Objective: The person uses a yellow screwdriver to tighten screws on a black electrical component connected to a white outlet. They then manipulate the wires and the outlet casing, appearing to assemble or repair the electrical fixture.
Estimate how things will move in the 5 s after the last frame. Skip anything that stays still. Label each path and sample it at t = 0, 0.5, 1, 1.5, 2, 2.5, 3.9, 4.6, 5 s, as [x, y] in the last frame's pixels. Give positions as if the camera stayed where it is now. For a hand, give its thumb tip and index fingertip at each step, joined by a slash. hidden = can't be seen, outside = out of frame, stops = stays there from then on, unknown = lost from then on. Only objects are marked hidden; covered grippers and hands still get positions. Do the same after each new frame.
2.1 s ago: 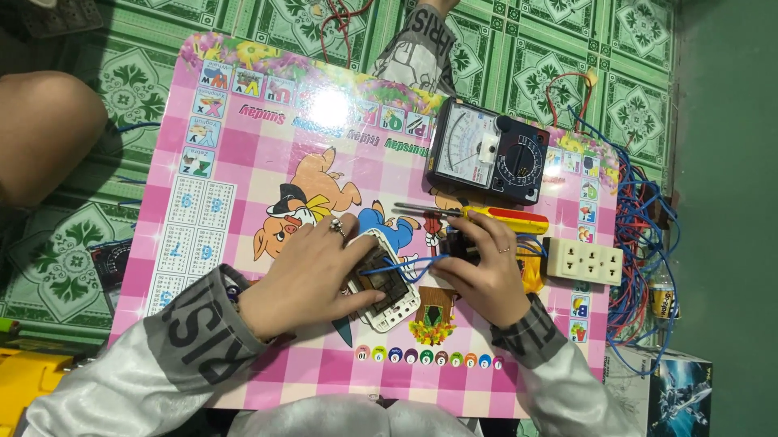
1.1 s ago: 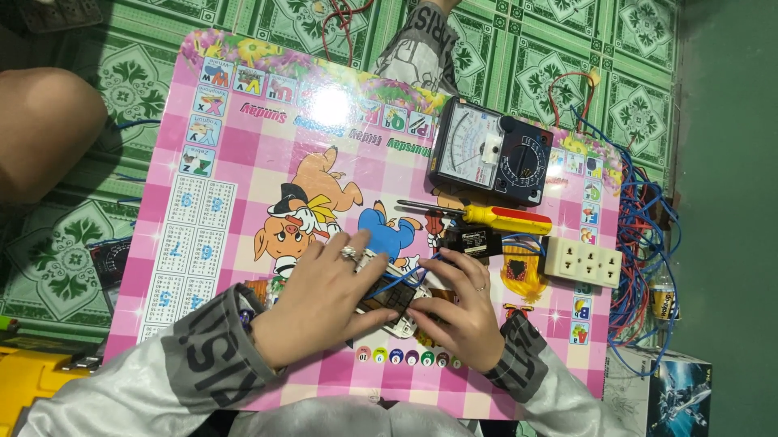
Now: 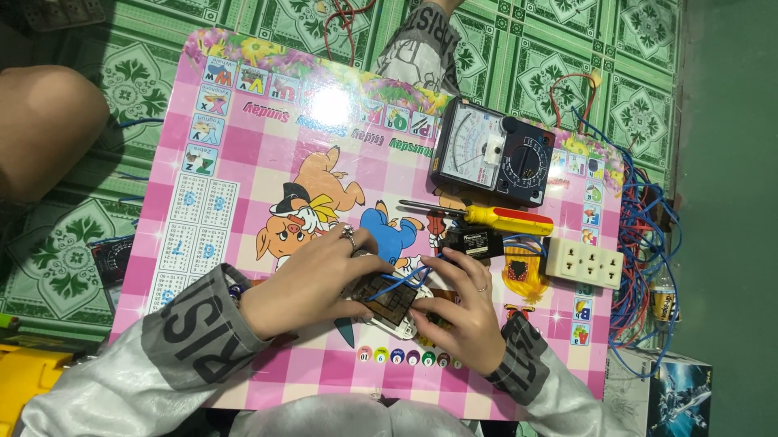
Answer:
left hand: [371, 319]/[389, 270] [369, 318]/[388, 270] [370, 317]/[391, 270] [371, 318]/[389, 270] [371, 315]/[391, 271] [370, 317]/[393, 270] [342, 334]/[380, 238] [347, 308]/[372, 257] [361, 312]/[378, 264]
right hand: [409, 311]/[417, 306] [412, 318]/[416, 314] [412, 324]/[413, 315] [416, 318]/[416, 312] [415, 323]/[413, 313] [415, 321]/[417, 312] [398, 339]/[407, 333] [390, 340]/[413, 335] [389, 327]/[410, 336]

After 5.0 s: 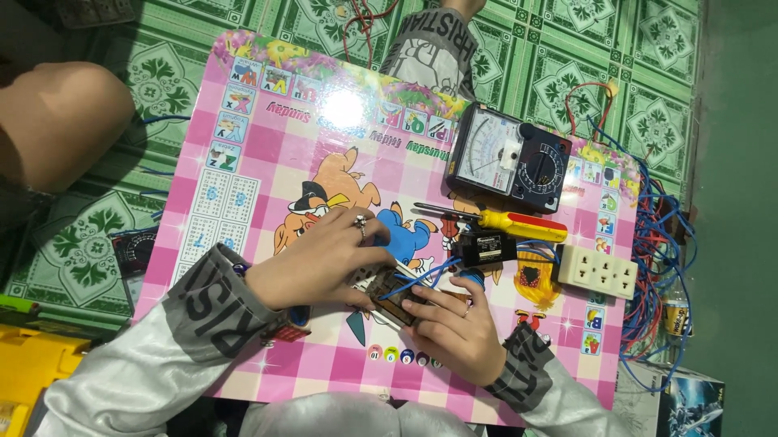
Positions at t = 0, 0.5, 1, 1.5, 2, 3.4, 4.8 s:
right hand: [400, 325]/[420, 336] [441, 315]/[449, 308] [417, 313]/[429, 312] [421, 314]/[430, 313] stops

